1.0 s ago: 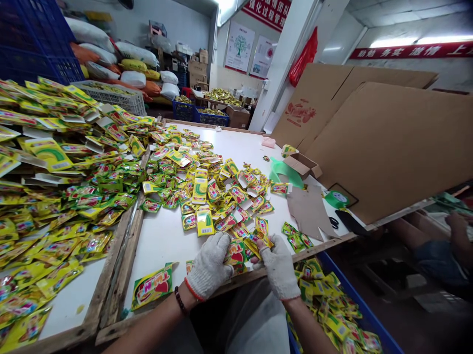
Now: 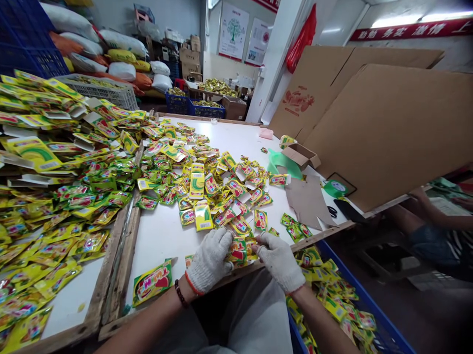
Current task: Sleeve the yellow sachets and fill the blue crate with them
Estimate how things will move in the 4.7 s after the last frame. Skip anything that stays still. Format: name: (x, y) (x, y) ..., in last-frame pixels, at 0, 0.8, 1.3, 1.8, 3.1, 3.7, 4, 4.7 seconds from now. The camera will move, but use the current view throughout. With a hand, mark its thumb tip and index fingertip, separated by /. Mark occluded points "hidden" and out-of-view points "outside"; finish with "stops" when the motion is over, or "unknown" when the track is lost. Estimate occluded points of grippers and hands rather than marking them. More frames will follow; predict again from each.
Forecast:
yellow-green printed sleeve: (237, 252) (234, 250) (235, 252) (235, 251) (208, 243) stops
bunch of yellow and green sachets: hidden hidden hidden hidden hidden (280, 235) (262, 237) (230, 244)
left hand: (223, 258)/(232, 240) (219, 259)/(228, 240) (218, 260)/(229, 239) (217, 260)/(228, 240) (189, 221)/(188, 220) (184, 190)/(180, 189) (199, 202)/(198, 199) (234, 245)/(236, 242)
right hand: (254, 244)/(253, 241) (251, 246)/(248, 242) (250, 246)/(250, 249) (249, 248)/(250, 257) (272, 233)/(268, 226) (277, 240)/(276, 232) (260, 235)/(261, 233) (235, 238)/(233, 234)

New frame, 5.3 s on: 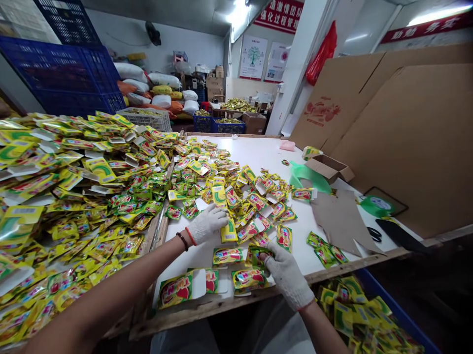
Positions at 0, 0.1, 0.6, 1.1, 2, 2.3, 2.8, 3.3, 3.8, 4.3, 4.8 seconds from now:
yellow-green printed sleeve: (228, 230) (228, 230) hidden hidden (174, 267) stops
yellow-green printed sleeve: hidden hidden hidden hidden (220, 226) (204, 230) (224, 254) (235, 262) (234, 263) (214, 267) (214, 267)
right hand: (261, 253)/(257, 250) (260, 249)/(256, 245) (264, 251)/(260, 246) (256, 243)/(252, 241) (265, 249)/(260, 238) (268, 249)/(263, 239) (249, 248)/(247, 245) (253, 255)/(248, 254) (240, 270)/(228, 267) unknown

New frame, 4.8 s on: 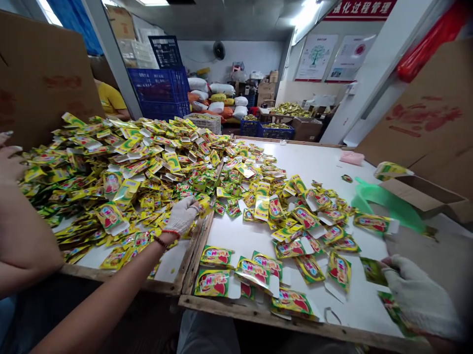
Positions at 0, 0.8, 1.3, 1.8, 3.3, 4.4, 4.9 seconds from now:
yellow-green printed sleeve: (262, 207) (262, 207) (263, 208) hidden (287, 279) (296, 287) (265, 262)
bunch of yellow and green sachets: (374, 270) (287, 263) (313, 281) (309, 256) (304, 280) hidden hidden
left hand: (200, 204)/(200, 209) (282, 265)/(277, 265) (264, 211)/(273, 210) unknown
right hand: (377, 263)/(375, 265) (290, 262)/(290, 252) (313, 279)/(307, 268) (310, 254)/(308, 245) (304, 280)/(302, 279) (295, 301)/(277, 278) unknown

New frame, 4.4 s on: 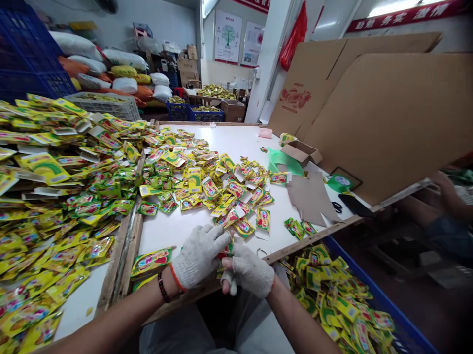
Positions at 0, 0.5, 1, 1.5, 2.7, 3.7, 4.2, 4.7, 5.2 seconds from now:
yellow-green printed sleeve: (225, 251) (199, 243) (178, 237) stops
yellow-green printed sleeve: hidden (226, 221) (226, 221) (226, 221) (226, 221) (226, 221) (225, 248) (227, 251) (233, 253)
bunch of yellow and green sachets: hidden hidden hidden (275, 231) (245, 245) (254, 234) (241, 250) (246, 249) (246, 247)
left hand: (217, 254)/(230, 238) (192, 231)/(187, 230) (106, 233)/(110, 230) (183, 222)/(183, 214) (242, 243)/(242, 241) (226, 203)/(226, 205) (220, 255)/(235, 234) (216, 263)/(227, 241) (222, 263)/(229, 247)

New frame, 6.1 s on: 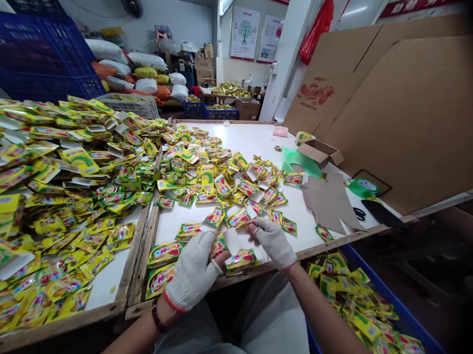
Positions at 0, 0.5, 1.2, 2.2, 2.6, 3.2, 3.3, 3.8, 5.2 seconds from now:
yellow-green printed sleeve: (218, 248) (207, 255) (259, 284) outside outside (302, 280) hidden hidden hidden
yellow-green printed sleeve: (241, 260) (241, 260) (241, 260) (241, 260) (241, 260) (247, 257) (250, 258) (255, 288) outside
left hand: (226, 254)/(221, 245) (211, 245)/(212, 245) (257, 273)/(250, 251) outside/(227, 324) outside (236, 265)/(244, 265) (240, 264)/(248, 263) (254, 278)/(248, 259) outside/(240, 353)
right hand: (245, 229)/(241, 228) (251, 221)/(247, 222) (272, 278)/(274, 263) (240, 344)/(232, 344) outside (308, 286)/(302, 278) (279, 266)/(274, 260) (268, 277)/(267, 269) unknown

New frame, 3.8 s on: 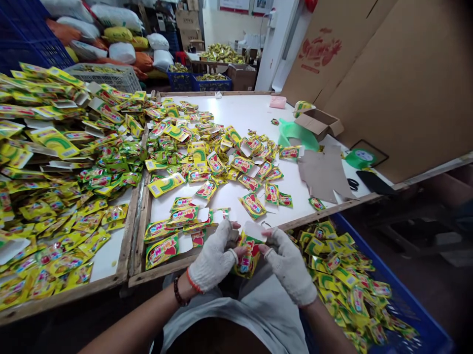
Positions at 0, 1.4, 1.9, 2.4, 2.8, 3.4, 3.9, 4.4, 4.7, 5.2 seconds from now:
yellow-green printed sleeve: (248, 255) (231, 326) (232, 322) (229, 324) (291, 246) hidden hidden hidden hidden hidden
yellow-green printed sleeve: (207, 191) (207, 191) (207, 191) (207, 191) (207, 190) (242, 230) (240, 280) (232, 318) (232, 318) (230, 326)
left hand: (246, 247)/(241, 230) (227, 310)/(235, 306) (227, 309)/(234, 284) (226, 305)/(226, 312) (212, 188)/(207, 181) (233, 229)/(232, 210) (238, 277)/(234, 259) (231, 301)/(230, 278) (230, 309)/(233, 283) (231, 305)/(233, 303)

